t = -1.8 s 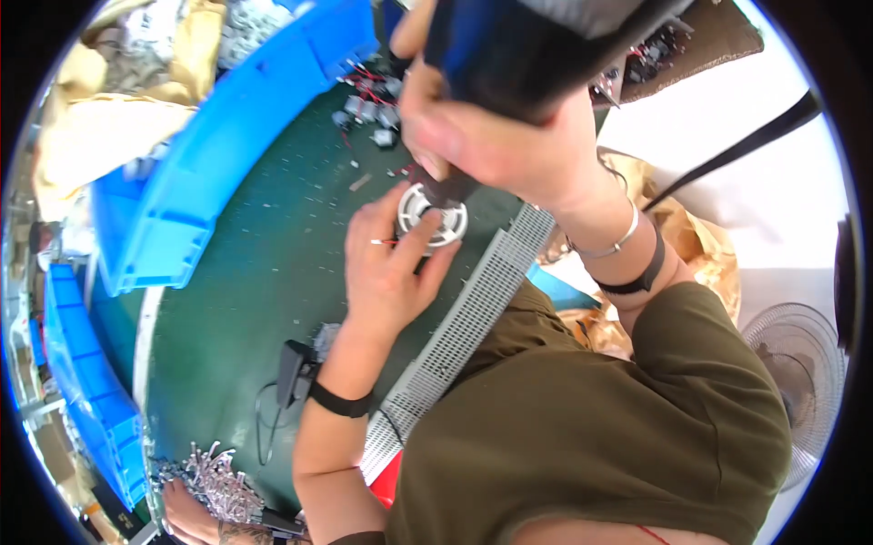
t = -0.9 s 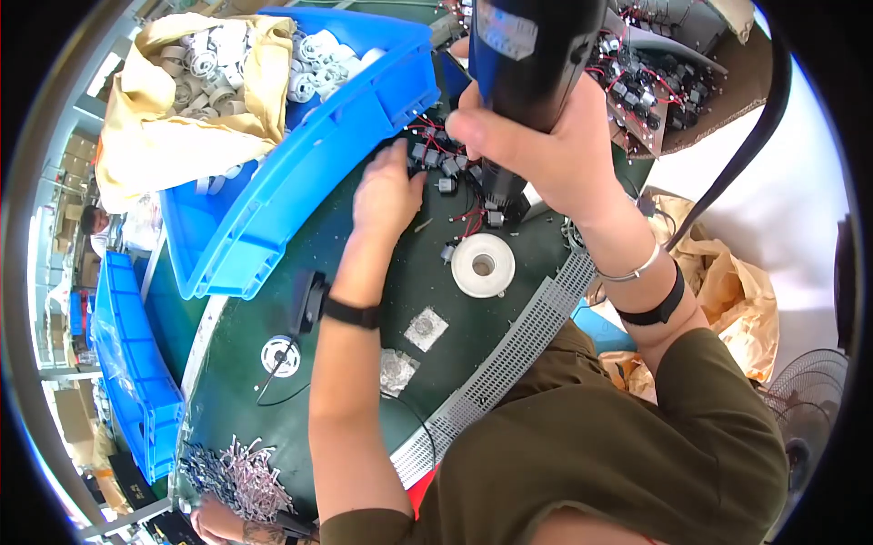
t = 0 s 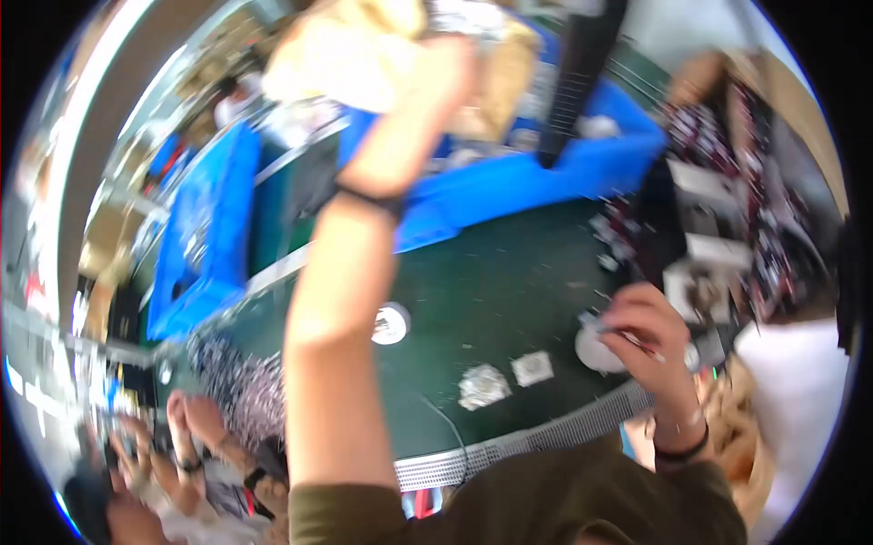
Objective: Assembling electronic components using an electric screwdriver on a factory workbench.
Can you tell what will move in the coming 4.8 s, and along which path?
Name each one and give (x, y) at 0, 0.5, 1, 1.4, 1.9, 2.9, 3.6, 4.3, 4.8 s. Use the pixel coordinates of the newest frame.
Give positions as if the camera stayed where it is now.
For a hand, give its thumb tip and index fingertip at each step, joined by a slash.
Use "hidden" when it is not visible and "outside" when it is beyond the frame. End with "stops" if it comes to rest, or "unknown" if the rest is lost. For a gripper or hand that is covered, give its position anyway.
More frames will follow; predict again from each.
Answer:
black electric screwdriver: (584, 61) (584, 61) (584, 61) (584, 61) (584, 61) (603, 98) (739, 285) (704, 315) (688, 306)
small gray motor with wires: (595, 327) (629, 319) (640, 348) (681, 336) (638, 333) (620, 340) (640, 345) (626, 342) (621, 341)
left hand: (469, 62)/(462, 58) (488, 90)/(485, 89) (388, 26)/(403, 21) (604, 360)/(626, 336) (606, 363)/(619, 305) (600, 360)/(612, 335) (594, 358)/(610, 337) (601, 359)/(615, 336) (606, 363)/(617, 338)
right hand: (601, 341)/(606, 321) (628, 329)/(631, 311) (649, 360)/(652, 328) (676, 348)/(687, 313) (632, 345)/(638, 319) (645, 85)/(637, 60) (763, 268)/(779, 240) (728, 297)/(761, 230) (702, 300)/(718, 229)

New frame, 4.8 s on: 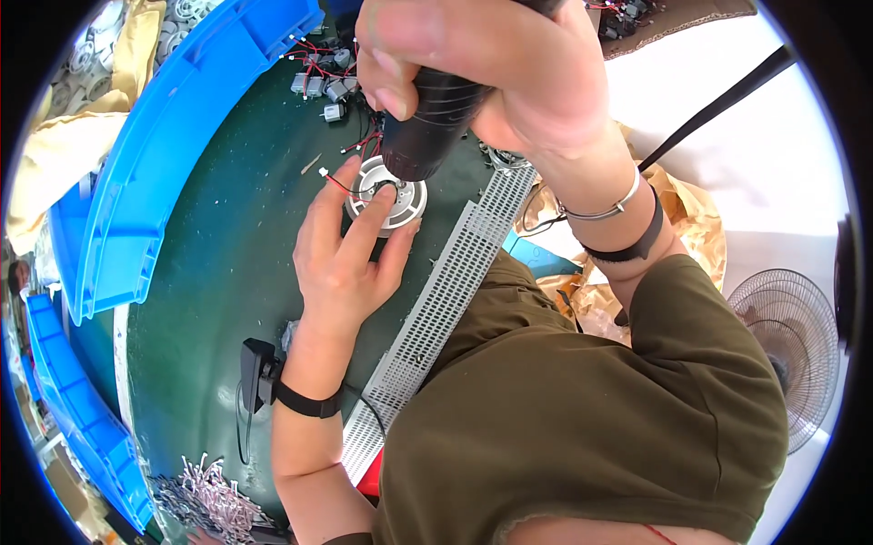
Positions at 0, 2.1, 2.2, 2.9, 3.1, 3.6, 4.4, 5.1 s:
black electric screwdriver: (447, 82) outside outside outside outside outside outside outside
round white plastic housing: (386, 193) (188, 407) stops
round white plastic housing: hidden hidden hidden hidden (252, 9) (215, 157) (387, 200) (384, 191)
small gray motor with wires: (386, 191) (190, 408) stops
small gray motor with wires: hidden (253, 145) (267, 145) (340, 158) (342, 150) (427, 99) (384, 171) (384, 191)
left hand: (405, 222)/(387, 189) (230, 136)/(246, 130) (241, 139)/(255, 133) (226, 14)/(220, 6) (259, 17)/(259, 9) (176, 166)/(212, 120) (407, 217)/(361, 146) (404, 225)/(371, 178)
right hand: (354, 25)/outside (353, 143)/(354, 36) (341, 170)/(326, 76) (353, 185)/(329, 143) (356, 171)/(336, 130) (430, 127)/(415, 79) (404, 172)/(384, 142) outside

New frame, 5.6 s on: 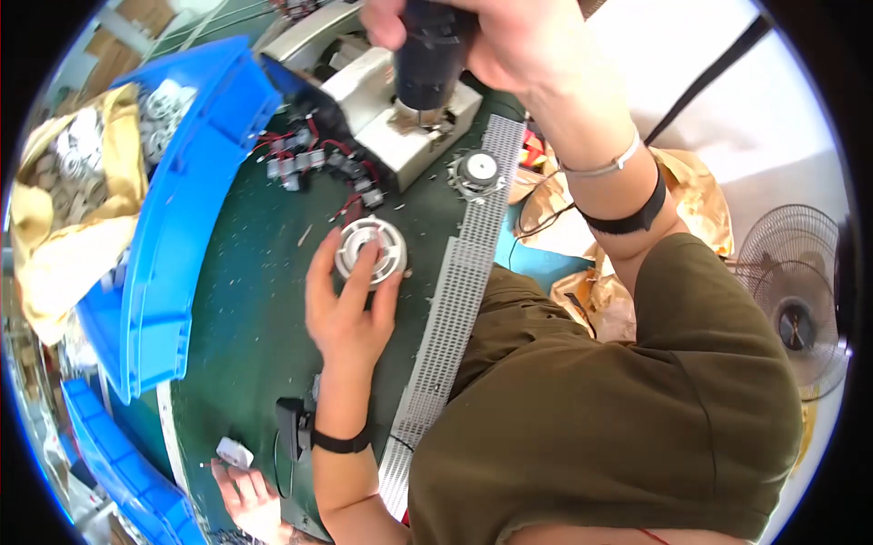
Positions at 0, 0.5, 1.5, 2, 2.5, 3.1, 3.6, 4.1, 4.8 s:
black electric screwdriver: (434, 48) (463, 60) (467, 68) (484, 74) (364, 154) (355, 146) (374, 109) (384, 79) (95, 117)
round white plastic housing: (371, 251) (368, 255) (370, 257) (370, 253) (377, 249) (378, 245) (344, 263) (234, 453) (234, 453)
small gray motor with wires: (371, 248) (364, 259) (366, 258) (369, 254) (379, 243) (382, 240) (346, 259) (284, 357) (234, 456)
left hand: (391, 273)/(372, 244) (388, 278)/(370, 248) (392, 278)/(370, 248) (393, 274)/(372, 248) (400, 267)/(378, 244) (400, 268)/(378, 244) (365, 288)/(332, 266) (272, 308)/(243, 294) (275, 299)/(254, 286)
right hand: outside (422, 19)/outside (434, 21)/outside (452, 11)/outside (272, 187)/(251, 132) (267, 207)/(265, 181) (242, 82)/(246, 2) (290, 172)/(294, 100) (318, 270)/(292, 246)

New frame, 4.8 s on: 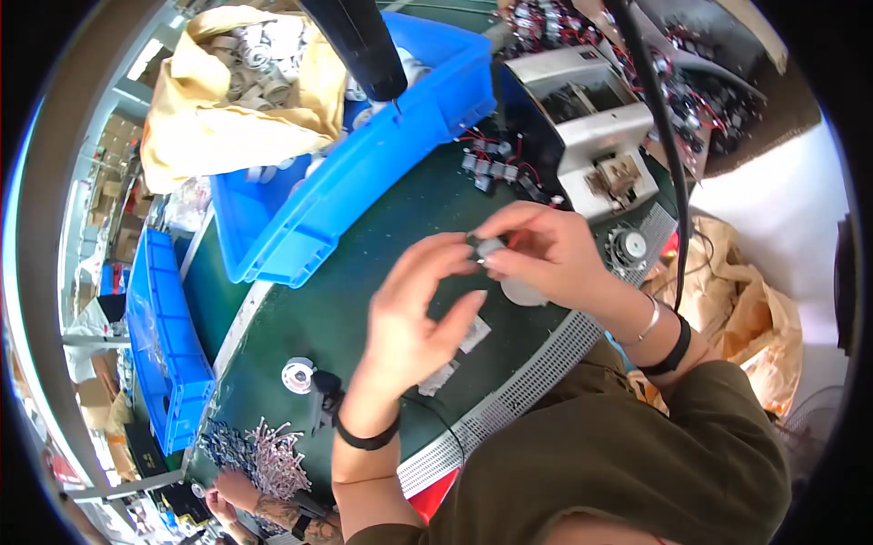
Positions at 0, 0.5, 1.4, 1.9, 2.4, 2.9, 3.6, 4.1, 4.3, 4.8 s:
black electric screwdriver: (352, 34) (352, 34) (352, 34) (352, 34) (352, 34) (352, 34) (474, 22) (681, 141) (681, 152) (680, 167)
round white plastic housing: hidden hidden (498, 272) (532, 278) (535, 281) (533, 282) (535, 276) (523, 274) stops
small gray motor with wires: (488, 249) (502, 277) (558, 221) (541, 252) (544, 267) hidden hidden (517, 273) stops
left hand: (446, 274)/(437, 255) (329, 170)/(322, 160) (477, 247)/(484, 235) (533, 295)/(517, 239) (541, 303)/(523, 241) (554, 302)/(526, 237) (548, 296)/(545, 264) (518, 300)/(519, 270) stops
right hand: (491, 269)/(480, 241) (499, 291)/(492, 266) (556, 242)/(551, 208) (553, 264)/(543, 237) (553, 278)/(540, 265) (578, 289)/(545, 273) (439, 40)/outside (666, 99)/(671, 63) (677, 107)/(678, 69) (673, 129)/(682, 86)

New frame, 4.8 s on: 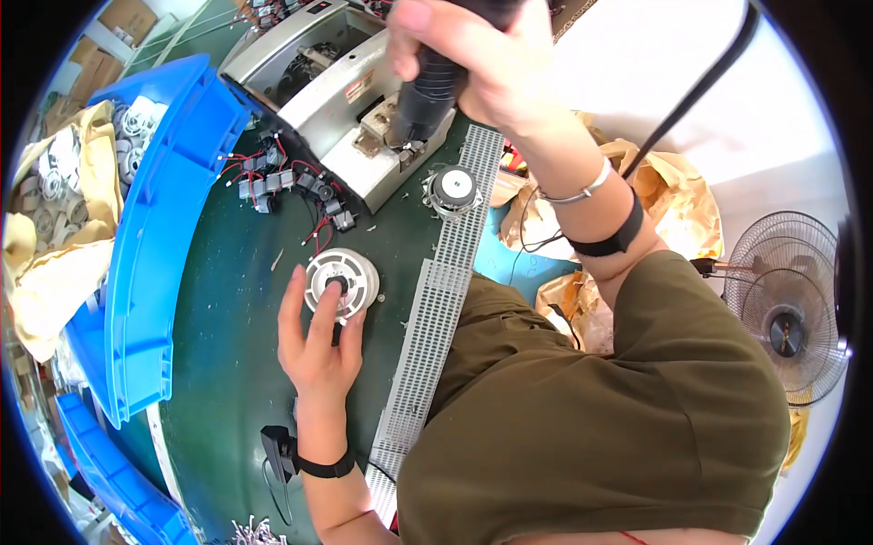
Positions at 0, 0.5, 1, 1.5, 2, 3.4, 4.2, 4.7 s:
black electric screwdriver: (443, 65) (329, 173) (315, 189) (247, 186) (426, 90) (401, 32) hidden hidden
round white plastic housing: (338, 283) (344, 274) (345, 277) (337, 280) (201, 391) (195, 537) (195, 537) hidden
small gray motor with wires: (336, 285) (346, 269) (349, 271) (273, 315) (216, 351) hidden hidden hidden
small gray motor with wires: hidden hidden hidden hidden hidden (254, 237) (280, 281) (310, 248)
left hand: (353, 309)/(333, 284) (361, 299)/(344, 275) (369, 301)/(348, 274) (379, 294)/(352, 275) (245, 350)/(200, 349) (248, 254)/(247, 248) (130, 342)/(121, 331) (145, 233)/(138, 231)
right hand: (389, 20)/outside (157, 202)/(166, 68) (169, 257)/(156, 131) (243, 247)/(212, 203) outside (371, 106)/(330, 37) (293, 309)/(263, 283) (316, 267)/(293, 245)

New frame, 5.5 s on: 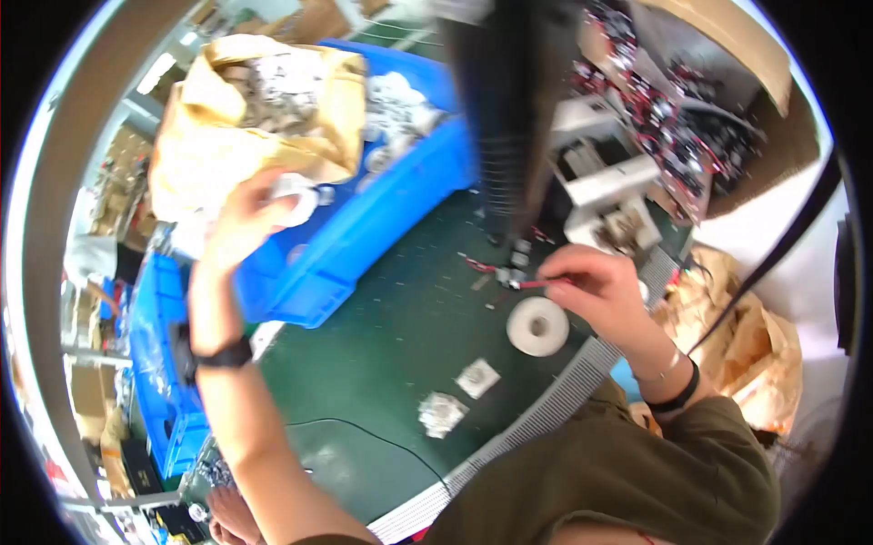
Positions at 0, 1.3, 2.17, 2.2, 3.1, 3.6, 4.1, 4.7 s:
black electric screwdriver: (507, 89) (507, 89) (458, 131) (494, 131) (651, 197) (634, 229) (584, 239) (589, 232)
round white plastic housing: (292, 199) (535, 321) (539, 317) (535, 319) (528, 322) (534, 319) (542, 320) (546, 315)
small gray motor with wires: (566, 279) (547, 319) (539, 317) (534, 319) (527, 323) (534, 319) (541, 319) (545, 312)
left hand: (287, 212)/(283, 178) (544, 345)/(530, 286) (544, 343)/(541, 318) (540, 342)/(538, 318) (529, 344)/(531, 322) (541, 342)/(536, 321) stops
right hand: (548, 294)/(540, 271) (553, 329)/(539, 321) (473, 95)/(458, 47) (549, 82)/(534, 40) (672, 179)/(681, 144) (664, 251)/(648, 155) (577, 270)/(569, 174) (520, 239)/(524, 161)

